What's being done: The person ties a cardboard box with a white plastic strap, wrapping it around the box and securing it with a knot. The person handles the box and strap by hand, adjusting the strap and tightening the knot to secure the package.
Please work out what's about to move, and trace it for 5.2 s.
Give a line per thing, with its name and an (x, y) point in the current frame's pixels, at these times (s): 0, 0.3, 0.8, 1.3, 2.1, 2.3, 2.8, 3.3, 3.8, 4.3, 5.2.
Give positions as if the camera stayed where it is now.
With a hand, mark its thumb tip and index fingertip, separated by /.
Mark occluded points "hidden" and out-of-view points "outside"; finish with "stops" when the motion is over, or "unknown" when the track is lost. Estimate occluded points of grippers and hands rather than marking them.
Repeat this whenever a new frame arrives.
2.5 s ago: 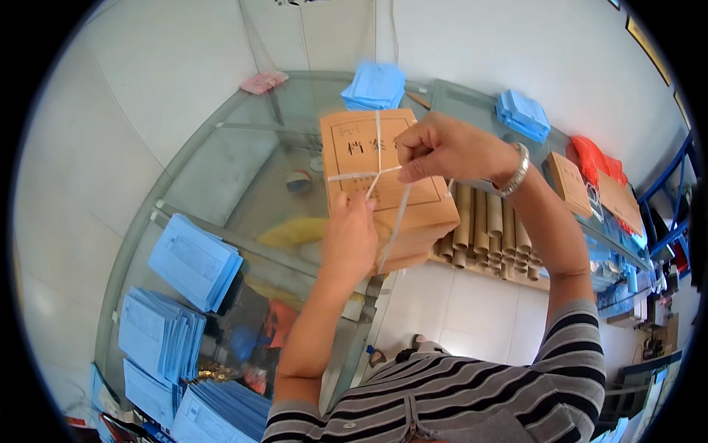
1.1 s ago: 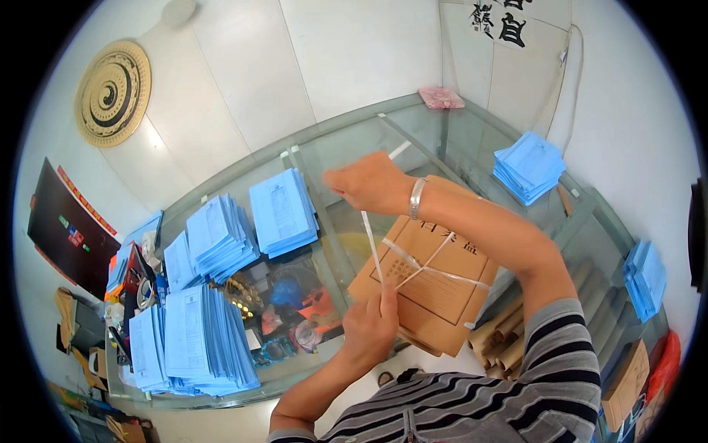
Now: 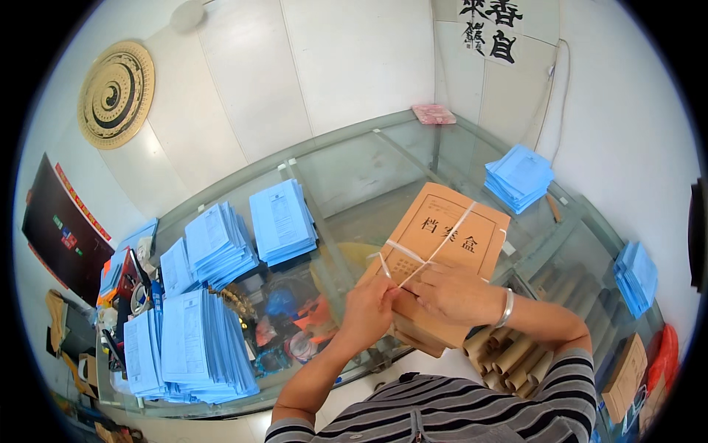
white plastic strap: (412, 275) (418, 267) (411, 283) (407, 295) (411, 286) (411, 286) (412, 288) (422, 271) (414, 283) (397, 304) (397, 298)
left hand: (395, 290)/(393, 290) (402, 293)/(401, 292) (399, 295)/(399, 294) (385, 324)/(388, 323) (395, 327)/(398, 321) (395, 328)/(398, 320) (389, 318)/(405, 309) (392, 314)/(390, 300) (396, 308)/(394, 303) (394, 313)/(397, 305) (394, 304)/(392, 304)
right hand: (417, 301)/(408, 285) (418, 297)/(406, 283) (458, 368)/(464, 362) (423, 231)/(435, 251) (367, 189)/(379, 206) (363, 190)/(375, 207) (342, 214)/(357, 230) (327, 355)/(330, 339) (408, 350)/(404, 342) (405, 302)/(406, 299) (403, 301)/(405, 296)

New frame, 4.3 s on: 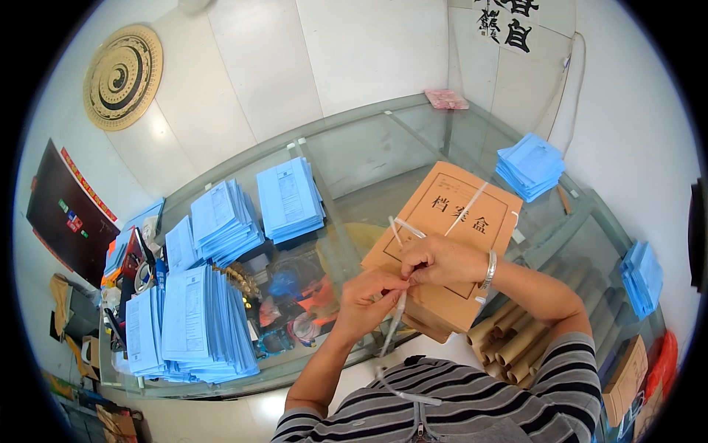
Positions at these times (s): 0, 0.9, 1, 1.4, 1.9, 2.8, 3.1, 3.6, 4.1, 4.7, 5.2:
white plastic strap: (405, 282) (404, 275) (406, 275) (407, 273) (410, 275) (411, 276) (410, 279) (413, 276) stops
left hand: (401, 293)/(405, 284) (402, 283)/(400, 282) (402, 282)/(401, 280) (401, 282)/(394, 269) (397, 282)/(379, 259) (391, 288)/(395, 278) (387, 290)/(390, 285) (377, 304)/(379, 304) (382, 287)/(386, 287) (377, 286)/(382, 297) (394, 298)/(384, 317)
right hand: (413, 281)/(414, 278) (411, 281)/(413, 275) (412, 281)/(414, 275) (411, 279)/(416, 274) (410, 282)/(414, 277) (408, 282)/(414, 276) (407, 283)/(412, 276) (414, 276)/(418, 274) (414, 228)/(418, 246) (415, 226)/(419, 238) (424, 218)/(429, 236)

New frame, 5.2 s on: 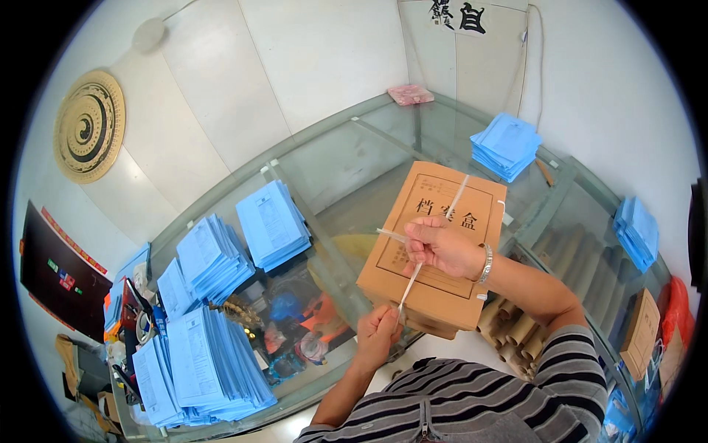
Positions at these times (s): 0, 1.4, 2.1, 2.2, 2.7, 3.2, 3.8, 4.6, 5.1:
stack of brown cardboard file boxes: (435, 246) (432, 244) (406, 247) (406, 247) (406, 247) (406, 247) (387, 255) (411, 241) (412, 245)
white plastic strap: (412, 281) (421, 229) (421, 229) (421, 229) (396, 227) (381, 234) (350, 245) (380, 229) (381, 231)
left hand: (395, 307)/(388, 327) (424, 330)/(400, 312) (317, 313)/(311, 299) (361, 302)/(337, 295) (427, 266)/(414, 256) (429, 305)/(419, 302) (426, 314)/(431, 325) (406, 320)/(406, 321) (420, 307)/(416, 310)
right hand: (409, 223)/(418, 240) (477, 223)/(467, 222) (487, 216)/(474, 212) (488, 203)/(475, 195) (463, 200)/(462, 198) (460, 203)/(459, 201) (472, 267)/(461, 269) (471, 225)/(465, 217) (469, 208)/(466, 195)

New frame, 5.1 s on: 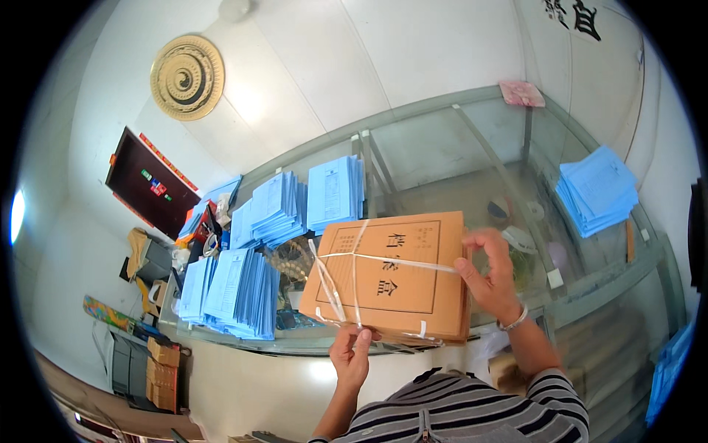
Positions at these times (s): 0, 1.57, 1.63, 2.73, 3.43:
white plastic strap: (354, 255) (370, 246) (371, 247) (388, 253) (389, 251)
left hand: (369, 333)/(366, 333) (348, 261)/(339, 252) (350, 261)/(340, 251) (382, 269)/(372, 253) (342, 283)/(333, 274)
right hand: (456, 268)/(462, 252) (363, 239)/(373, 233) (363, 240)/(378, 230) (378, 221)/(414, 216) (387, 218)/(403, 217)

